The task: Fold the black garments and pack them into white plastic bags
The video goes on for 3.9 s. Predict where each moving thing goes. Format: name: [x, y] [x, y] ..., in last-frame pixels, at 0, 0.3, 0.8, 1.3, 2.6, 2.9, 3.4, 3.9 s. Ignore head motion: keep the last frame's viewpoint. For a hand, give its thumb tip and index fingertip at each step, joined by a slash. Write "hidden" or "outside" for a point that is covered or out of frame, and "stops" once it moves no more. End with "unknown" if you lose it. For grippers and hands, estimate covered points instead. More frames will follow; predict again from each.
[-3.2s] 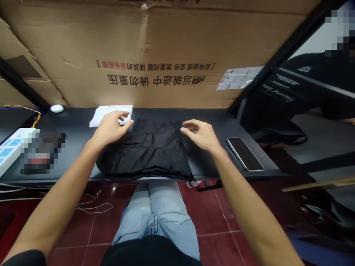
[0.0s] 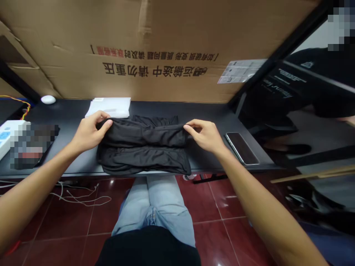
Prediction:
black garment: [144, 134] [143, 135] [138, 135] [133, 132] [149, 135] [149, 133] [155, 132] [161, 141]
left hand: [112, 121]/[110, 120] [116, 124]/[112, 118] [106, 131]/[101, 136] [103, 128]/[97, 130] [137, 130]/[129, 135] [142, 136]/[130, 141] [148, 132]/[144, 126] [159, 149]/[158, 143]
right hand: [184, 126]/[185, 129] [178, 128]/[181, 126] [174, 152]/[169, 132] [139, 159]/[131, 137] [163, 150]/[155, 142] [162, 150]/[154, 143] [147, 156]/[138, 147] [176, 142]/[160, 136]

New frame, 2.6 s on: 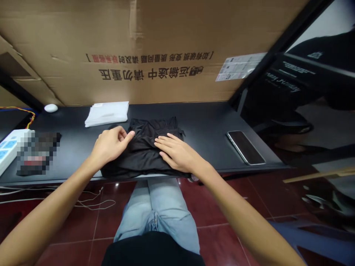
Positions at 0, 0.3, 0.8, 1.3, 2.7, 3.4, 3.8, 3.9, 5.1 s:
black garment: [147, 137] [147, 136] [152, 135] [159, 143] [156, 139] [158, 142] [157, 144] [156, 146] [154, 141]
white translucent plastic bag: [108, 113] [108, 113] [108, 113] [108, 113] [108, 113] [113, 112] [139, 122] [142, 124] [156, 130]
left hand: [135, 134]/[127, 139] [139, 140]/[127, 145] [145, 135]/[140, 129] [156, 152]/[155, 146] [136, 122]/[133, 122] [108, 116]/[108, 115] [131, 127]/[133, 128] [135, 130]/[137, 131] [140, 131]/[145, 131]
right hand: [161, 153]/[153, 145] [160, 153]/[152, 146] [144, 159]/[136, 151] [174, 144]/[158, 139] [170, 145]/[156, 140] [176, 144]/[156, 132] [170, 143]/[154, 132] [166, 147]/[149, 140] [165, 139]/[151, 130]

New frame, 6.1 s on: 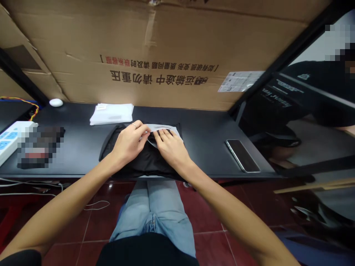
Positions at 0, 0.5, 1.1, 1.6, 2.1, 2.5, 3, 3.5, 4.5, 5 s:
white translucent plastic bag: [160, 132] [155, 135] [159, 136] [159, 137] [156, 135] [152, 134] [152, 133] [154, 130] [199, 116] [199, 115]
left hand: [147, 133]/[149, 133] [139, 136]/[131, 146] [139, 140]/[132, 147] [139, 141]/[132, 147] [137, 139]/[130, 145] [137, 138]/[128, 143] [135, 136]/[124, 139] [134, 123]/[130, 136] [146, 149]/[150, 137] [146, 149]/[149, 137]
right hand: [160, 140]/[153, 130] [153, 132]/[147, 126] [144, 144]/[142, 143] [140, 145]/[144, 150] [146, 144]/[150, 149] [154, 145]/[157, 149] [166, 145]/[168, 149] [178, 143]/[176, 145] [199, 125]/[196, 113] [197, 119]/[195, 112]

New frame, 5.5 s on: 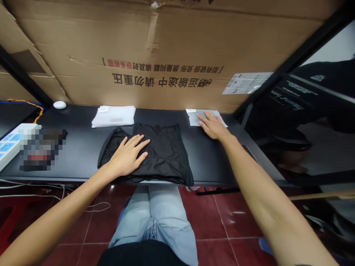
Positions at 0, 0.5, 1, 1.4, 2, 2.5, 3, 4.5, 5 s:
black garment: [150, 154] [149, 154] [149, 153] [149, 156] [150, 158] [149, 158] [148, 156] [145, 146] [141, 146]
left hand: [146, 153]/[150, 140] [142, 124]/[142, 119] [138, 124]/[141, 122] [135, 132]/[139, 132] [136, 152]/[137, 147] [136, 155]/[143, 138] [115, 174]/[126, 168] [116, 137]/[109, 131] [106, 145]/[100, 147]
right hand: [200, 122]/[198, 115] [173, 126]/[176, 122] [180, 126]/[178, 125] [185, 137]/[183, 136] [179, 159]/[176, 150] [170, 163]/[164, 145] [187, 187]/[179, 174] [182, 141]/[181, 134] [156, 162]/[152, 142]

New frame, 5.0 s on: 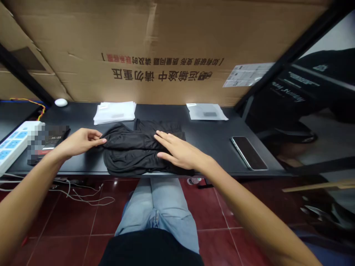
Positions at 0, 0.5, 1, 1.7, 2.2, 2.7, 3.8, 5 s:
black garment: [143, 140] [136, 137] [162, 142] [151, 141] [149, 139] [166, 140] [167, 141] [165, 144]
left hand: [108, 140]/[103, 142] [118, 125]/[114, 127] [159, 147]/[158, 143] [137, 138]/[130, 142] [138, 134]/[132, 128] [162, 138]/[162, 131] [162, 141]/[153, 139] [112, 122]/[110, 118]
right hand: [158, 155]/[153, 136] [134, 161]/[131, 142] [169, 145]/[163, 140] [160, 155]/[153, 145] [156, 159]/[149, 144] [165, 152]/[159, 153] [181, 149]/[172, 144] [178, 153]/[160, 139]

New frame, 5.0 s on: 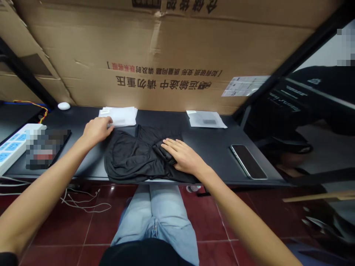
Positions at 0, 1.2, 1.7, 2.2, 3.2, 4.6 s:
black garment: [165, 150] [159, 153] [160, 153] [158, 150] [157, 147] hidden
white translucent plastic bag: [119, 116] [162, 133] [158, 134] [160, 133] [160, 136] [161, 143]
left hand: [113, 127]/[111, 123] [147, 135]/[149, 137] [151, 142]/[156, 141] [149, 143]/[154, 142] [147, 142]/[151, 142] [142, 148]/[136, 155]
right hand: [178, 159]/[161, 146] [163, 158]/[147, 154] [166, 154]/[153, 147] [167, 149]/[156, 135] [169, 149]/[154, 138] [154, 160]/[152, 138]

